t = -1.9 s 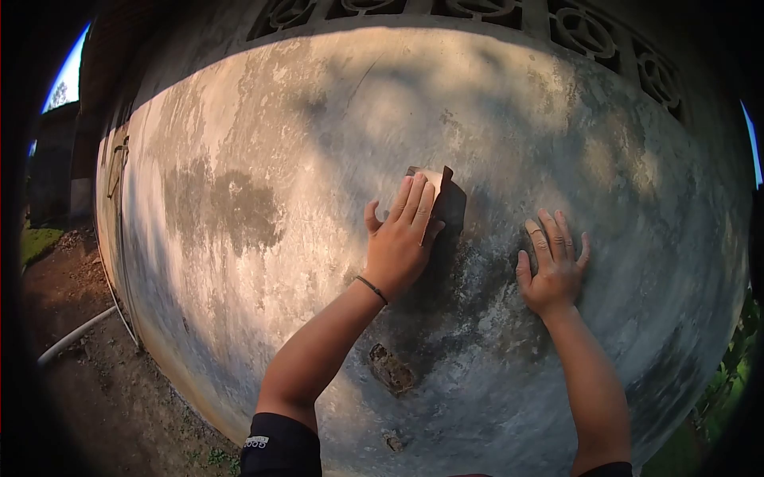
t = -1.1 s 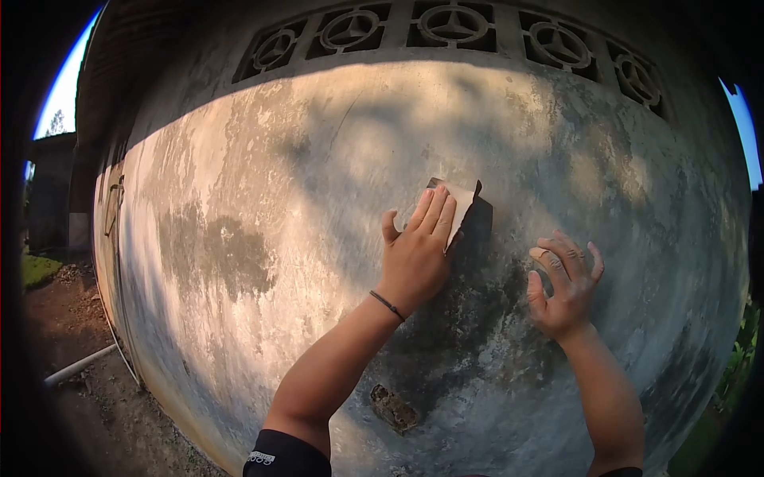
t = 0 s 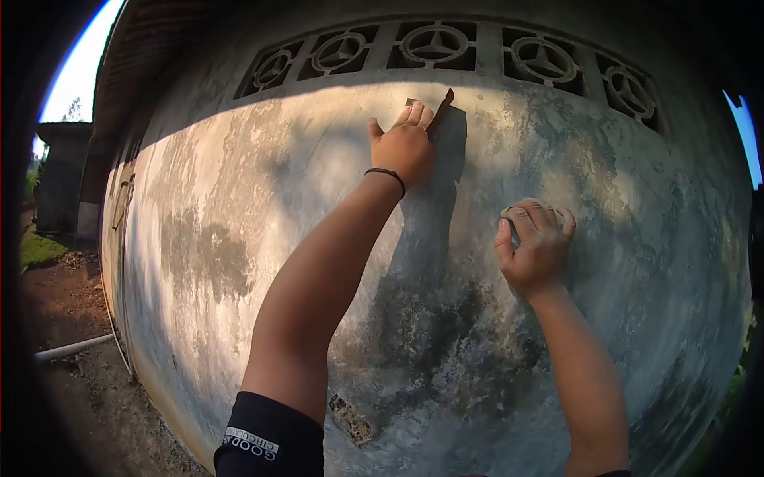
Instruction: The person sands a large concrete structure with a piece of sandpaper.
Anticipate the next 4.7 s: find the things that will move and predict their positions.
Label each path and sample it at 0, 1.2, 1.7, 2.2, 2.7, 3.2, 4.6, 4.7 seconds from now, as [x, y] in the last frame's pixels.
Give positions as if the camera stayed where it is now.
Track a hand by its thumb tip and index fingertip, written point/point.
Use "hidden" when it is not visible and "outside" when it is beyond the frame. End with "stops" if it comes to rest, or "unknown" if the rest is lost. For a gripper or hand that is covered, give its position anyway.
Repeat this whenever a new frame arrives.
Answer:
folded sheet of sandpaper: [429, 113] [420, 203] [373, 291] outside outside outside [566, 157] [575, 215]
left hand: [421, 137]/[423, 120] [415, 230]/[420, 198] [379, 310]/[378, 283] outside outside outside [497, 271]/[504, 231] [494, 267]/[502, 227]
right hand: [506, 224]/[507, 217] [499, 234]/[503, 205] [503, 314]/[498, 293] outside outside outside [534, 166]/[536, 144] [546, 221]/[547, 195]

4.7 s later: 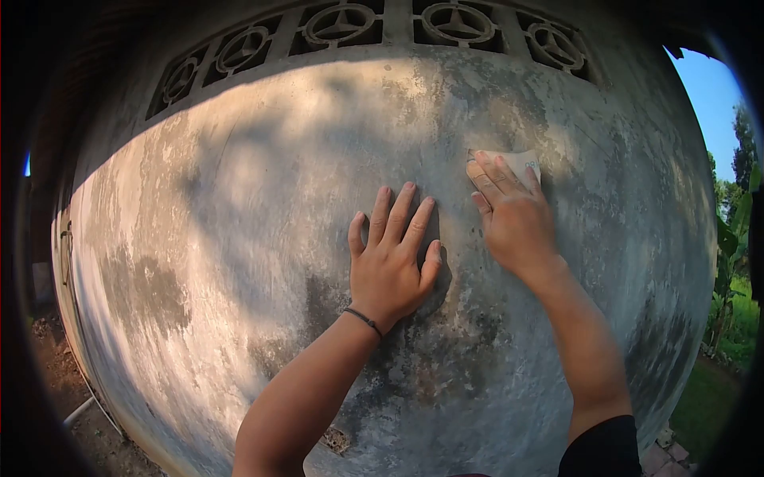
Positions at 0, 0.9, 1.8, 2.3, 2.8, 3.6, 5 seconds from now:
folded sheet of sandpaper: [507, 174] [487, 188] [448, 136] [447, 110] [443, 96] [435, 103] [401, 117]
left hand: [426, 245]/[426, 200] [407, 254]/[410, 210] [379, 275]/[376, 233] [378, 277]/[381, 235] [370, 195]/[372, 148] [305, 169]/[302, 129] [285, 197]/[281, 157]
right hand: [475, 186]/[473, 158] [460, 215]/[453, 185] [415, 148]/[419, 127] [413, 125]/[416, 105] [415, 109]/[414, 91] [407, 121]/[406, 100] [368, 132]/[372, 113]

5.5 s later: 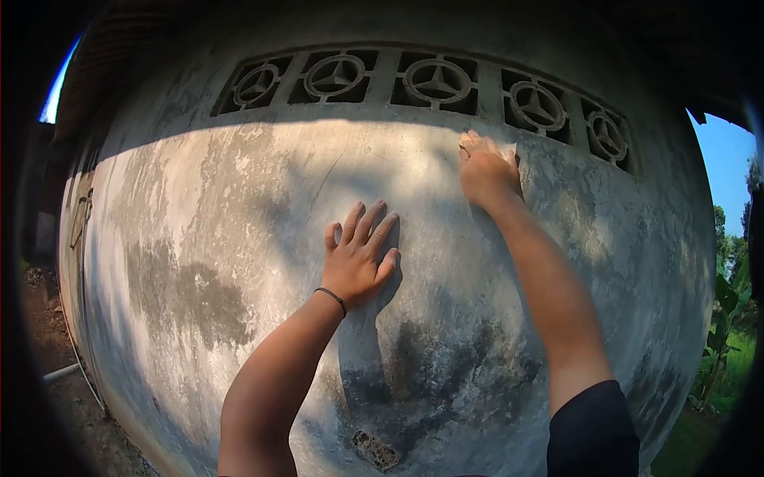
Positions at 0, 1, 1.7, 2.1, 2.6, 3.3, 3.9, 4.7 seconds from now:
folded sheet of sandpaper: [491, 154] [466, 134] [447, 171] [449, 172] [452, 233] [446, 176] [408, 421] [514, 252]
left hand: [390, 255]/[391, 218] [381, 258]/[384, 223] [374, 263]/[384, 223] [373, 271]/[381, 231] [354, 275]/[350, 234] [334, 361]/[336, 329] [326, 428]/[328, 404] [381, 399]/[380, 367]
right hand: [464, 155]/[466, 137] [438, 138]/[441, 121] [419, 186]/[422, 160] [422, 182]/[423, 162] [431, 250]/[431, 219] [419, 193]/[418, 166] [411, 449]/[383, 427] [490, 274]/[487, 246]

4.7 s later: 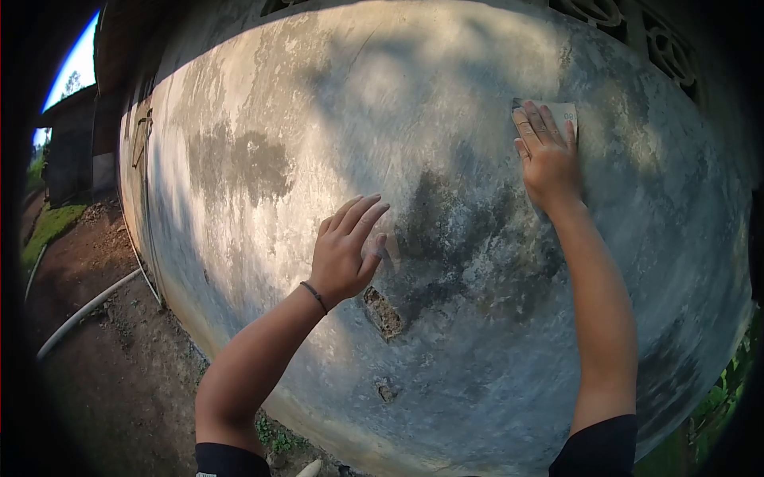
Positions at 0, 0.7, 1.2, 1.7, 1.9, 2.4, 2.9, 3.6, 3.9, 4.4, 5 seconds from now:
folded sheet of sandpaper: [547, 123] hidden hidden [519, 308] [500, 261] [456, 121] [446, 65] [436, 15] outside outside [410, 22]
left hand: [380, 238]/[386, 206] [433, 178]/[437, 151] [368, 372]/[374, 348] [380, 330]/[395, 306] [357, 283]/[372, 259] [313, 185]/[315, 160] [345, 131]/[340, 96] [344, 144]/[349, 110] [328, 88]/[328, 61] [331, 93]/[332, 68] [317, 105]/[321, 80]
right hand: [519, 139]/[518, 111] [513, 138]/[522, 115] [522, 229]/[523, 248] [503, 331]/[508, 305] [480, 287]/[485, 258] [432, 139]/[433, 113] [421, 81]/[425, 59] [416, 30]/[421, 17] outside [404, 4]/outside [392, 35]/[397, 22]

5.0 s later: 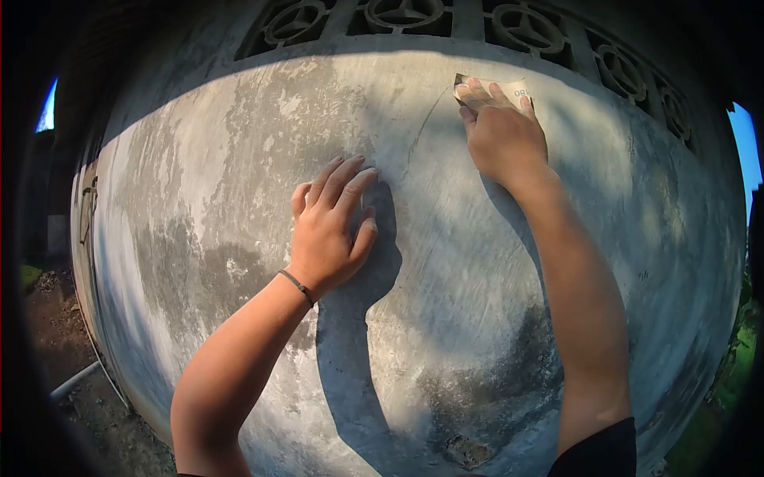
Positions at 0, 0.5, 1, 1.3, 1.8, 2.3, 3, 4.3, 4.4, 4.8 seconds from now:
folded sheet of sandpaper: [493, 95] [477, 69] [460, 43] [468, 83] [441, 54] [438, 38] [419, 65] [384, 64] [382, 52] [380, 57]
left hand: [363, 215]/[370, 173] [360, 220]/[362, 175] [359, 223]/[360, 181] [358, 225]/[359, 183] [346, 239]/[355, 195] [341, 237]/[346, 199] [332, 247]/[338, 205] [304, 257]/[310, 216] [299, 225]/[305, 185] [277, 138]/[280, 101]
right hand: [470, 111]/[465, 90] [453, 79]/[452, 68] [433, 51]/[439, 46] [441, 96]/[440, 78] [419, 62]/[419, 60] [415, 44]/[422, 45] [391, 78]/[403, 69] [355, 81]/[361, 65] [354, 61]/[361, 49] [349, 62]/[359, 50]

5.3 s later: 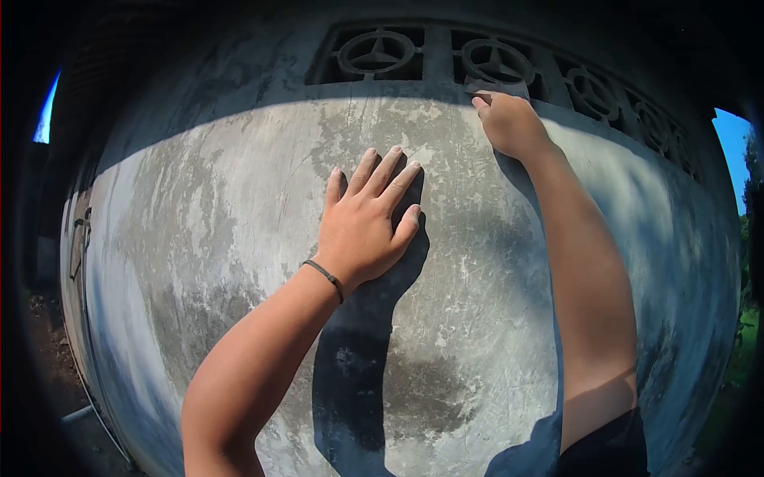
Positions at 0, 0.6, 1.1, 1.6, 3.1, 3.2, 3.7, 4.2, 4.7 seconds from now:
folded sheet of sandpaper: [498, 93] [485, 104] [486, 112] [613, 362] [705, 312] [705, 308] [704, 225] [705, 239] [703, 245]
left hand: [408, 209]/[412, 161] [369, 267]/[375, 218] [387, 272]/[386, 224] [476, 393]/[467, 356] [670, 326]/[675, 300] [673, 326]/[674, 301] [673, 328]/[674, 304] [676, 338]/[675, 315] [690, 315]/[691, 295]
right hand: [478, 101]/[476, 94] [462, 121]/[462, 117] [463, 121]/[458, 103] [605, 398]/[595, 375] [695, 324]/[695, 307] [696, 320]/[695, 303] [699, 230]/[694, 217] [699, 249]/[695, 234] [698, 260]/[694, 244]

